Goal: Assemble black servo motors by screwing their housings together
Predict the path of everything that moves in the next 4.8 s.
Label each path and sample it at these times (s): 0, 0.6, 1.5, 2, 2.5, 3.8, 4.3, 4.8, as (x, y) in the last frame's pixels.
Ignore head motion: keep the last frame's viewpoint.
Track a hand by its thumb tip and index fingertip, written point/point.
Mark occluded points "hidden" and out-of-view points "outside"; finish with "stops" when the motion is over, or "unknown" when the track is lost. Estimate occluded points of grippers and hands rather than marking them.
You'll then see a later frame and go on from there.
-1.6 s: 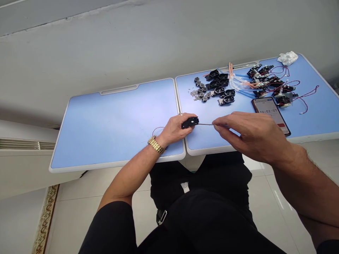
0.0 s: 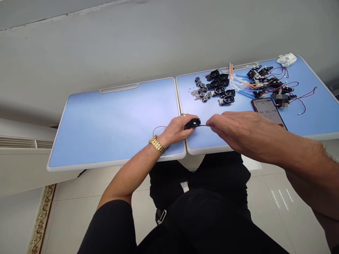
right hand: (216, 129)/(215, 134) (214, 124)/(211, 123) (207, 122)/(217, 124) (207, 120)/(218, 123) (209, 120)/(214, 125) (207, 121)/(219, 121) (208, 120)/(219, 122) (209, 122)/(219, 124)

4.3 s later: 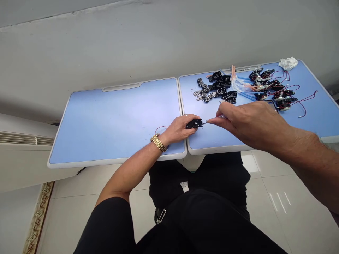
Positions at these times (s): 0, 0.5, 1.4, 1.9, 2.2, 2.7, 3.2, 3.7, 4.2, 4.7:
right hand: (210, 120)/(221, 122) (211, 122)/(220, 124) (217, 121)/(215, 117) (217, 122)/(222, 118) (213, 122)/(222, 125) (215, 123)/(220, 127) unknown

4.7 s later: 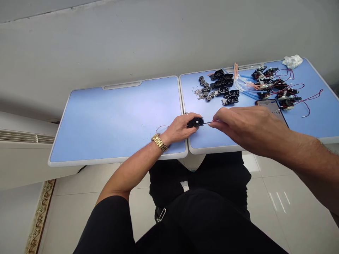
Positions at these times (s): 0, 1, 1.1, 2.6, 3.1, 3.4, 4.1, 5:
black servo motor with wires: (195, 122) (195, 121) (195, 121) (195, 122) (195, 122) (195, 121) (190, 116) (189, 113)
screwdriver with clear and red handle: (213, 122) (216, 121) (215, 120) (215, 121) (214, 123) (215, 121) (239, 109) (212, 117)
left hand: (194, 127)/(202, 120) (196, 125)/(201, 119) (196, 125)/(201, 119) (195, 128)/(203, 121) (194, 127)/(202, 120) (193, 126)/(202, 119) (192, 120)/(196, 112) (199, 118)/(197, 108)
right hand: (213, 123)/(220, 128) (215, 122)/(218, 119) (218, 122)/(215, 118) (216, 122)/(224, 128) (214, 122)/(225, 128) (216, 122)/(224, 127) (238, 111)/(239, 110) (213, 117)/(212, 118)

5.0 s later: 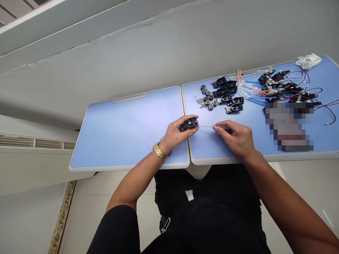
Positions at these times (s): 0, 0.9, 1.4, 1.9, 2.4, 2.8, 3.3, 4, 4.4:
black servo motor with wires: (189, 124) (190, 125) (189, 125) (188, 117) (187, 120) stops
screwdriver with clear and red handle: (214, 127) (211, 133) (212, 136) (214, 132) (213, 130) (206, 137) stops
thin blue, white and orange strip: hidden hidden hidden hidden hidden hidden (249, 96) (245, 111) (222, 137)
left hand: (198, 129)/(198, 119) (197, 129)/(197, 121) (197, 130)/(199, 120) (196, 123)/(196, 113) (194, 125)/(195, 117) stops
right hand: (214, 127)/(214, 127) (210, 130)/(211, 129) (210, 131)/(211, 131) (209, 130)/(211, 131) (217, 126)/(216, 128) (259, 94)/(253, 93) (256, 98)/(253, 98) (253, 124)/(249, 123) (227, 144)/(226, 144)

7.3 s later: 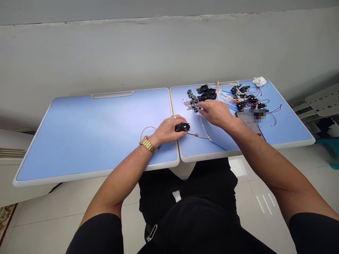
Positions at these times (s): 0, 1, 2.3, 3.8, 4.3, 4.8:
black servo motor with wires: (182, 128) (182, 127) (182, 127) (182, 127) (182, 125) (170, 112)
small round metal and black part: (196, 109) (213, 123) (208, 130) (207, 130) (203, 127) (180, 113)
left hand: (185, 132)/(188, 129) (186, 132)/(190, 126) (186, 131)/(190, 127) (185, 132)/(190, 127) (184, 130)/(188, 124) (182, 113)/(176, 114)
right hand: (201, 110)/(196, 107) (213, 125)/(214, 124) (211, 141)/(199, 127) (212, 132)/(212, 134) (208, 129)/(207, 130) (184, 113)/(183, 115)

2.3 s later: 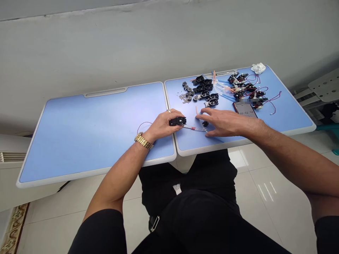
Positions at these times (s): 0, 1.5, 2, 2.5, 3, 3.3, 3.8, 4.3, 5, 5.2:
black servo motor with wires: (177, 121) (178, 121) (177, 119) (163, 107) (161, 106) (162, 107) stops
small round metal and black part: (205, 123) (204, 123) (200, 120) (174, 107) (172, 111) (173, 111) (173, 115) (172, 111) (174, 114) (173, 113)
left hand: (181, 126)/(185, 121) (181, 126)/(185, 121) (180, 125)/(183, 119) (176, 107)/(170, 108) (174, 108)/(169, 107) (176, 111)/(170, 109) (175, 115)/(170, 114) (174, 109)/(171, 109) (178, 113)/(170, 113) (177, 111)/(171, 111)
right hand: (207, 134)/(196, 121) (209, 125)/(208, 127) (204, 122)/(204, 123) (179, 107)/(178, 109) (177, 112)/(175, 110) (177, 114)/(175, 112) (177, 116)/(173, 115) (178, 113)/(175, 113) (176, 116)/(170, 110) (176, 115)/(171, 110)

